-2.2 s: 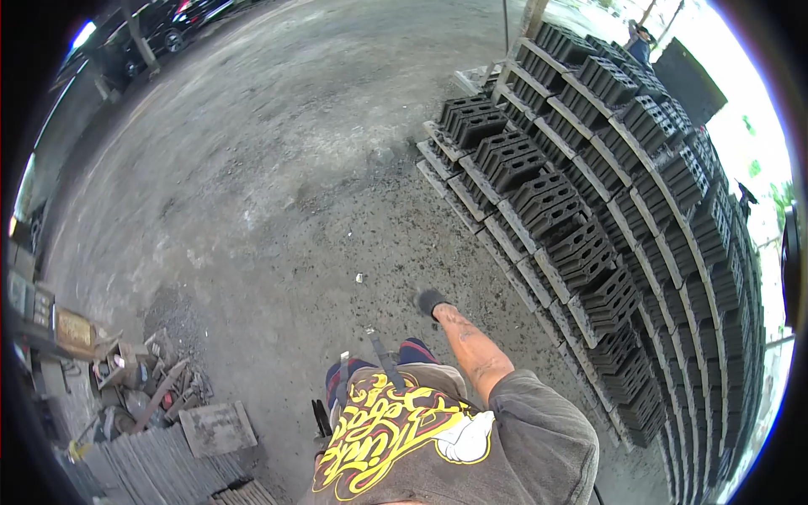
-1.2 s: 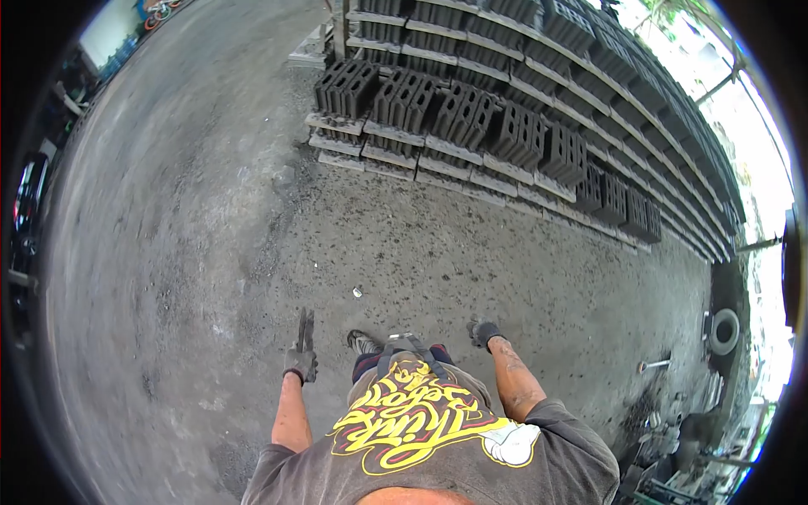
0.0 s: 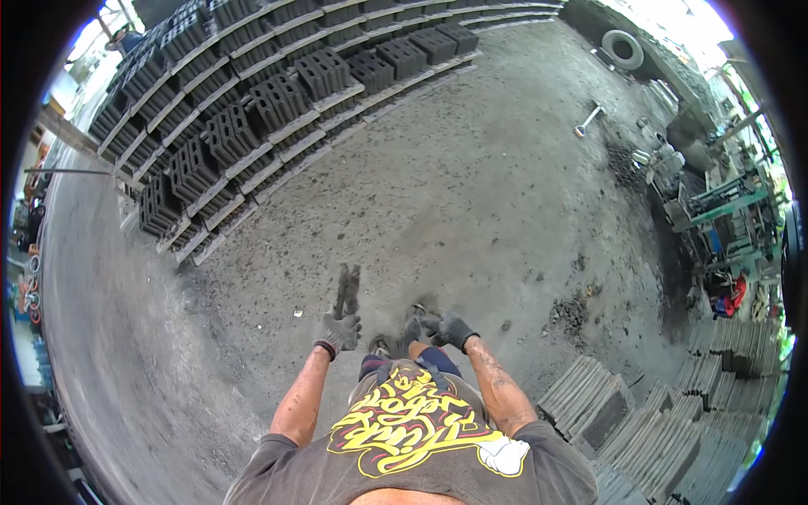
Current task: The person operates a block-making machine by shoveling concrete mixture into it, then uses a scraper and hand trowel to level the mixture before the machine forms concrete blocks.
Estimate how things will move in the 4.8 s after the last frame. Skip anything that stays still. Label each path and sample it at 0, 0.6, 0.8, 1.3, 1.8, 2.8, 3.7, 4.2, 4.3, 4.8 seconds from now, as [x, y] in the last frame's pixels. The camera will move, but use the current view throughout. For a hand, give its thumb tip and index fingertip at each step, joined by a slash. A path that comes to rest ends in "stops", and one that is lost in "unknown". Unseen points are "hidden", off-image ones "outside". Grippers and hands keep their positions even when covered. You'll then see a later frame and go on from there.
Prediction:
flat metal scraper blade: [342, 292] [515, 289] [552, 278] [589, 252] [597, 171] [628, 134] [614, 110] [646, 126] [650, 131] [643, 133]
flat metal scraper blade: [353, 292] [524, 295] [559, 288] [592, 263] [614, 194] [624, 160] [619, 122] [642, 131] [646, 130] [661, 142]
left hand: [358, 318]/[355, 317] [517, 312]/[514, 312] [555, 302]/[549, 299] [584, 266]/[581, 268] [602, 184]/[601, 191] [630, 141]/[630, 144] [612, 112]/[610, 106] [640, 123]/[641, 121] [644, 128]/[645, 126] [638, 129]/[636, 128]
right hand: [426, 324]/[428, 307] [509, 321]/[500, 323] [547, 312]/[535, 315] [577, 279]/[573, 274] [611, 198]/[605, 196] [622, 161]/[620, 158] [627, 132]/[625, 128] [643, 140]/[652, 136] [647, 139]/[658, 135] [661, 147]/[670, 144]

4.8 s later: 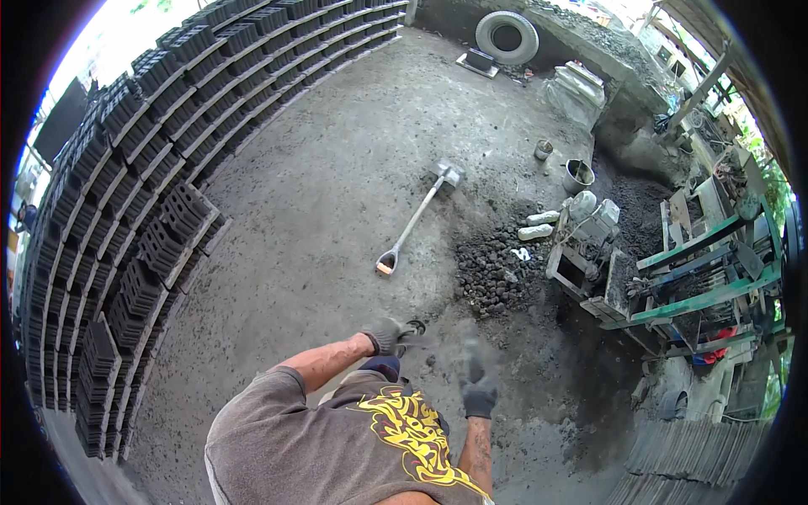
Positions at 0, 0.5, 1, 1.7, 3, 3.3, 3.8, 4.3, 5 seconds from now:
flat metal scraper blade: [420, 343] [488, 289] [486, 281] [547, 268] [554, 268] [551, 261] [533, 256] [520, 263] [567, 287]
flat metal scraper blade: [473, 357] [494, 280] [554, 284] [572, 286] [556, 238] [565, 247] [575, 252] [563, 244] [571, 261]
left hand: [395, 346]/[399, 338] [467, 287]/[475, 276] [474, 286]/[472, 280] [537, 283]/[534, 272] [557, 290]/[554, 283] [553, 281]/[552, 267] [527, 278]/[525, 265] [514, 279]/[508, 271] [573, 304]/[569, 301]
right hand: [467, 375]/[505, 355] [499, 314]/[533, 283] [551, 314]/[573, 292] [573, 306]/[572, 300] [563, 257]/[560, 258] [575, 264]/[568, 264] [582, 263]/[575, 273] [577, 259]/[576, 273] [571, 280]/[568, 279]

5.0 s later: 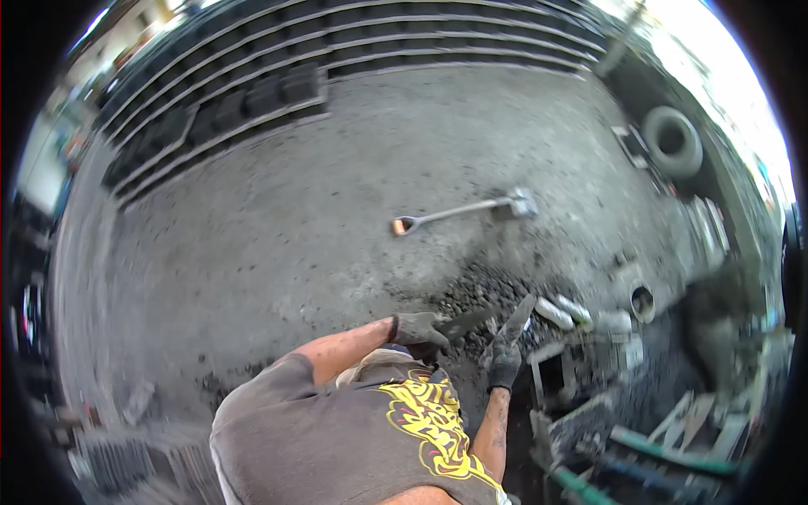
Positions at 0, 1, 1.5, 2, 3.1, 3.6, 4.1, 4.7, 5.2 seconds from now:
flat metal scraper blade: [462, 324] [498, 414] [475, 438] [539, 479] outside outside hidden hidden hidden
flat metal scraper blade: [514, 324] [451, 482] outside outside outside outside hidden hidden hidden
left hand: [450, 344]/[454, 342] [476, 415]/[478, 412] [468, 437]/[475, 430] [533, 478]/[538, 473] outside outside unknown
right hand: [495, 340]/[497, 341] [436, 486]/[444, 485] outside outside outside outside unknown

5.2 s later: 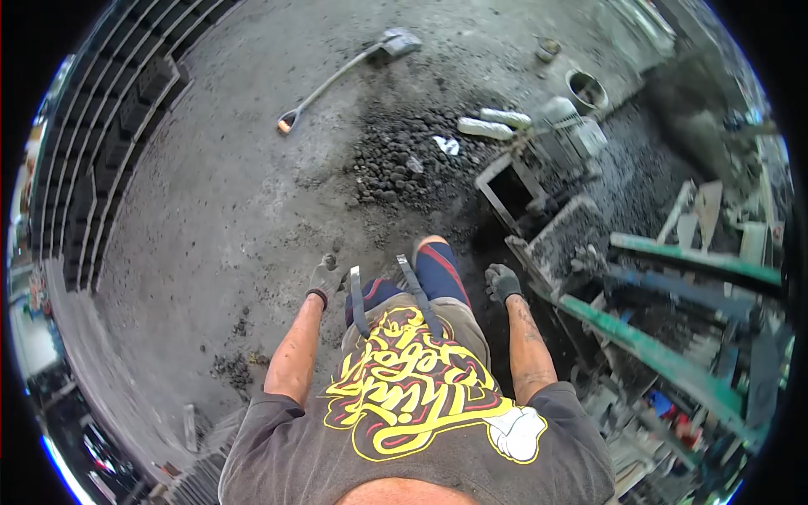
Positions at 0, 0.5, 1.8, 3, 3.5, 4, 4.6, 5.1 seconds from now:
shovel with D-shaped grip: [338, 76] [338, 76] [338, 37] [347, 302] [408, 405] [449, 445] [492, 479] [448, 475]
left hand: [346, 266]/[343, 266] [298, 142]/[296, 142] [318, 55]/[318, 55] [343, 310]/[337, 312] [415, 403]/[408, 403] [448, 406]/[443, 407] [496, 442]/[492, 442] [445, 482]/[444, 481]
right hand: [487, 273]/[488, 267] [423, 203]/[425, 202] [348, 155]/[352, 156] [380, 305]/[379, 298] [381, 484]/[399, 473] [432, 496]/[432, 487] outside outside

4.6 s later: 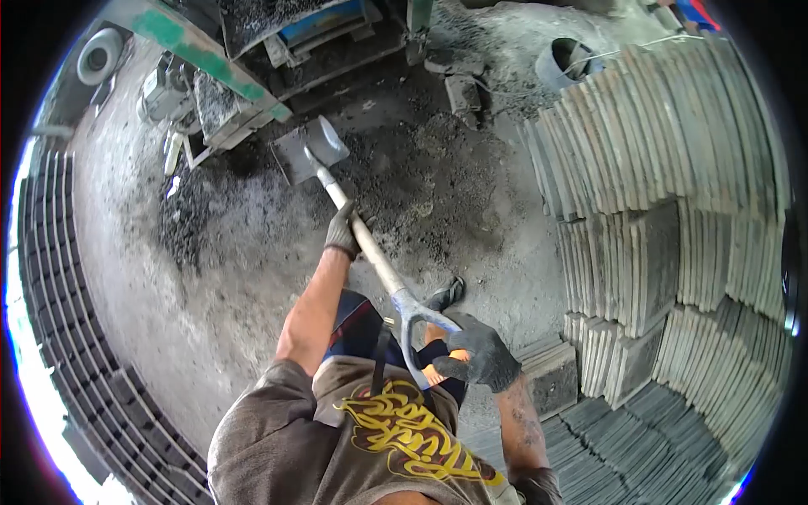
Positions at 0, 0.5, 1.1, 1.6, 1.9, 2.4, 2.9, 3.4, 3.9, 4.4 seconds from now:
shovel with D-shaped grip: [361, 235] [485, 299] [445, 251] [469, 235] [478, 241] [475, 232] [510, 284] [472, 250] [466, 247] [432, 229]
left hand: [356, 204]/[361, 209] [503, 301]/[502, 302] [450, 241]/[450, 246] [478, 226]/[478, 230] [489, 234]/[489, 240] [475, 220]/[476, 225] [525, 284]/[526, 287] [473, 240]/[473, 245] [476, 242]/[476, 246] [427, 218]/[429, 222]
right hand: [444, 360]/[452, 340] [577, 394]/[573, 395] [533, 322]/[549, 315] [576, 286]/[580, 282] [585, 309]/[599, 301] [578, 270]/[584, 264] [601, 354]/[611, 351] [557, 323]/[574, 309] [558, 312]/[566, 307] [520, 290]/[541, 279]

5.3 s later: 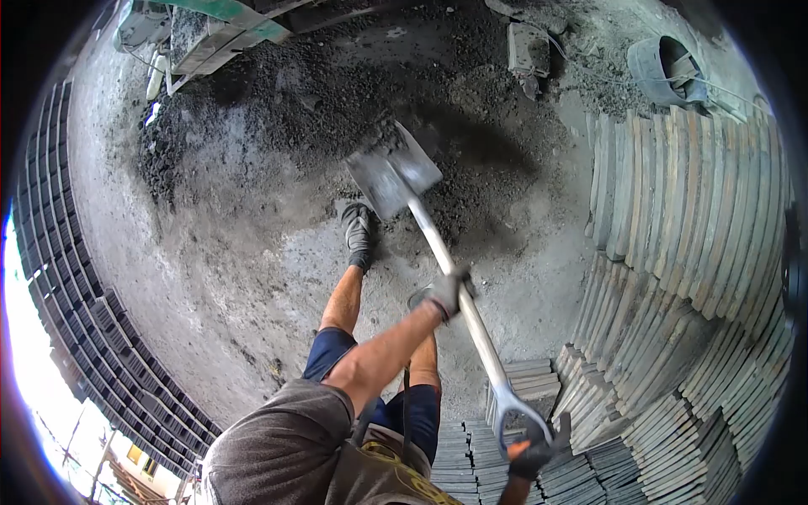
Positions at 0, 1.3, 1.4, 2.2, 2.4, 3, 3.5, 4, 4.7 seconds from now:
shovel with D-shaped grip: [451, 275] [376, 198] [374, 204] [466, 274] [474, 296] [446, 277] [425, 269] [400, 237] [449, 280]
left hand: [468, 266]/[468, 273] [379, 164]/[382, 175] [377, 167]/[381, 178] [476, 251]/[475, 259] [491, 287]/[488, 293] [458, 261]/[456, 268] [442, 258]/[439, 267] [407, 209]/[406, 217] [465, 276]/[460, 280]
right hand: [536, 425]/[563, 415] [465, 322]/[498, 305] [467, 329]/[502, 311] [548, 424]/[575, 413] [553, 444]/[575, 433] [537, 420]/[562, 406] [513, 425]/[543, 412] [483, 358]/[508, 347] [517, 432]/[541, 424]

